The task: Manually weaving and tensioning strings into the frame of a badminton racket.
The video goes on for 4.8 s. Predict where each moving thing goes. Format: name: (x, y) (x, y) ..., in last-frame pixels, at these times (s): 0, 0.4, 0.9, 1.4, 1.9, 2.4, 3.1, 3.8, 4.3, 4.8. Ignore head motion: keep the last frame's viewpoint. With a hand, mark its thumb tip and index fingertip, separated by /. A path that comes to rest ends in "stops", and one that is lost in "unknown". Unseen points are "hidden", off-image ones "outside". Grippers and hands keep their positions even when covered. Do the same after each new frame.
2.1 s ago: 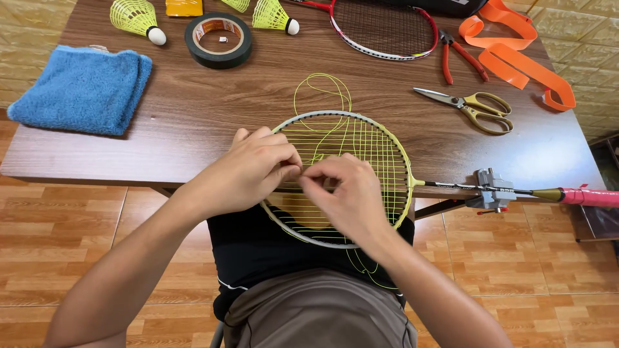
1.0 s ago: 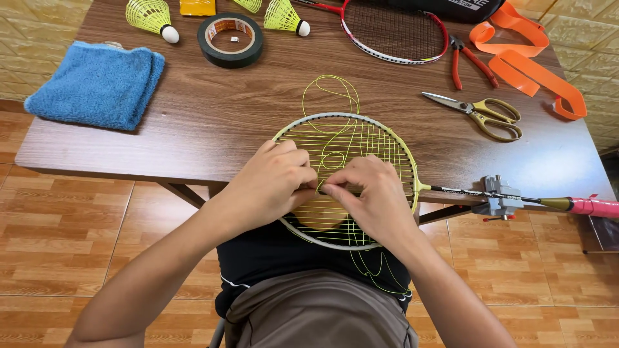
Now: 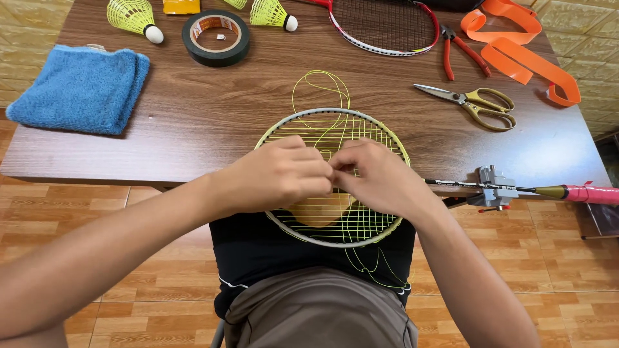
left hand: (311, 195)/(317, 192) (320, 206)/(330, 195) (330, 253)/(340, 248) (300, 210)/(294, 202) (311, 209)/(303, 201) (312, 196)/(314, 193) (326, 212)/(342, 207) (306, 210)/(310, 207) (320, 217)/(317, 212) (314, 213)/(317, 210)
right hand: (338, 177)/(333, 173) (349, 191)/(349, 182) (335, 237)/(325, 225) (353, 185)/(355, 181) (344, 193)/(348, 188) (339, 199)/(340, 193) (390, 218)/(388, 213) (359, 222)/(355, 215) (348, 231)/(339, 214) (341, 226)/(331, 214)

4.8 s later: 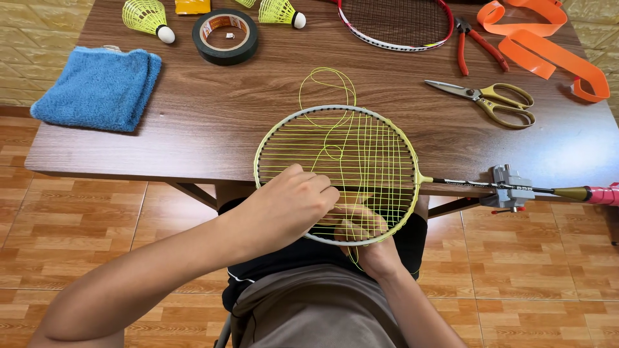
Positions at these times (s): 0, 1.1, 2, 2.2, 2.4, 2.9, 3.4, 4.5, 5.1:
left hand: (316, 208)/(319, 205) (325, 213)/(315, 208) (324, 215)/(328, 205) (337, 225)/(338, 215) (326, 222)/(323, 215) (325, 213)/(320, 212) (325, 214)/(324, 213) (331, 227)/(337, 217) (324, 223)/(321, 222)
right hand: (346, 222)/(336, 209) (333, 210)/(327, 207) (351, 209)/(343, 210) (354, 208)/(342, 211) (353, 211)/(343, 213) (348, 221)/(345, 216) (337, 226)/(338, 219) (352, 214)/(338, 214) (355, 218)/(344, 220)

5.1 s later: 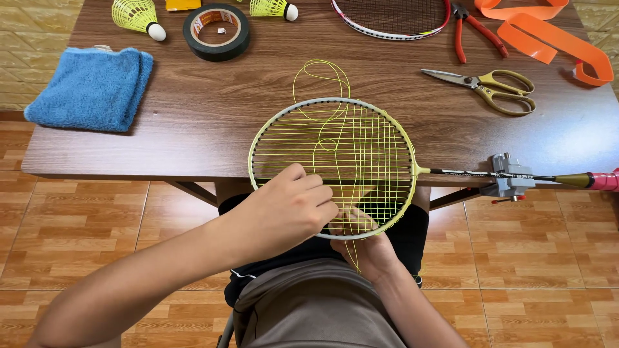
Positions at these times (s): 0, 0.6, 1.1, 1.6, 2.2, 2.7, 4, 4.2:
left hand: (320, 218)/(317, 217) (324, 221)/(323, 218) (322, 218)/(321, 214) (324, 220)/(322, 217) (314, 236)/(317, 224) (329, 230)/(324, 221) (332, 245)/(326, 237) (333, 244)/(328, 236)
right hand: (354, 212)/(342, 214) (353, 219)/(344, 218) (341, 220)/(337, 223) (339, 211)/(337, 222) (342, 215)/(333, 222) (340, 218)/(336, 222) (337, 224)/(337, 220) (338, 225)/(337, 224)

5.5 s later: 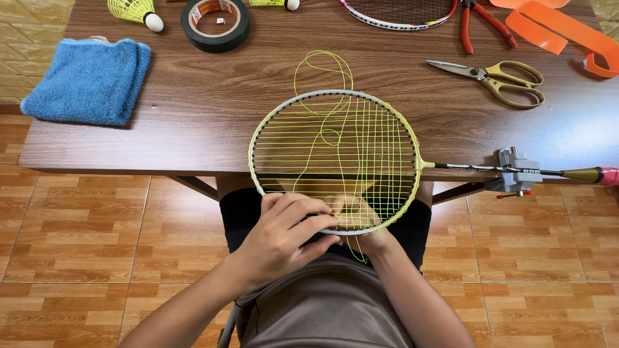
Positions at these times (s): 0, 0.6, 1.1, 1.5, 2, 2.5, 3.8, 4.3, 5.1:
left hand: (334, 241)/(334, 221) (332, 227)/(325, 217) (325, 237)/(322, 225) (323, 244)/(319, 231) (336, 241)/(333, 227) (332, 239)/(331, 243) (340, 244)/(338, 236) (340, 242)/(340, 231) (336, 242)/(341, 237)
right hand: (339, 216)/(340, 214) (340, 213)/(331, 207) (348, 206)/(335, 204) (345, 207)/(330, 202) (346, 201)/(328, 203) (387, 258)/(384, 224) (347, 227)/(348, 217) (345, 222)/(350, 213) (345, 236)/(345, 226)

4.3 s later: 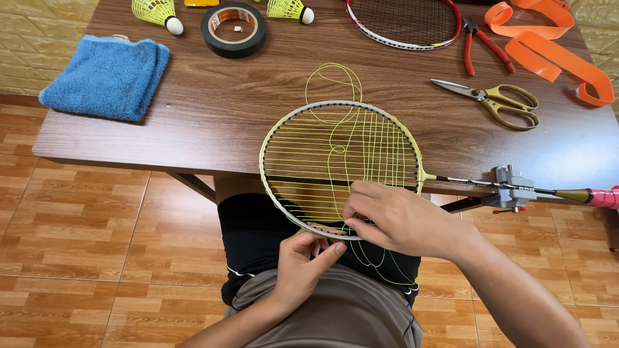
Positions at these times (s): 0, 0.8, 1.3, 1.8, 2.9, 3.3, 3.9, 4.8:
neon yellow racket string: (339, 151) (339, 151) (339, 151) (335, 167) (338, 172) (335, 172) (336, 172) (342, 200)
left hand: (341, 247)/(342, 237) (338, 247)/(342, 242) (339, 250)/(343, 249) outside/(321, 343) (325, 295)/(322, 288) (326, 288)/(329, 279) (332, 259)/(334, 252) (170, 239)/(169, 239)
right hand: (350, 227)/(354, 218) (349, 240)/(349, 230) (348, 239)/(341, 223) (345, 315)/(340, 300) (378, 335)/(369, 290) (341, 291)/(345, 291) (334, 273)/(334, 278) (348, 258)/(335, 266)

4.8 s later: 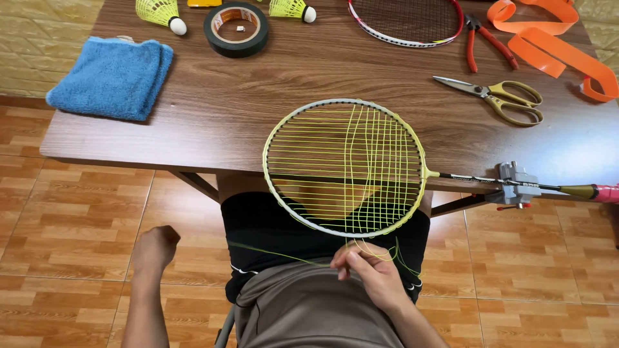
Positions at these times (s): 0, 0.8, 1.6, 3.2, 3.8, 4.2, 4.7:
neon yellow racket string: (346, 198) (346, 194) (355, 183) (354, 168) (352, 167) stops
left hand: (175, 238)/(175, 238) (336, 111)/(336, 108) (358, 83)/(357, 96) (374, 89)/(376, 85) unknown
right hand: (353, 255)/(341, 263) (344, 261)/(332, 243) (344, 255)/(339, 250) (346, 299)/(348, 296) (406, 317)/(408, 316) unknown

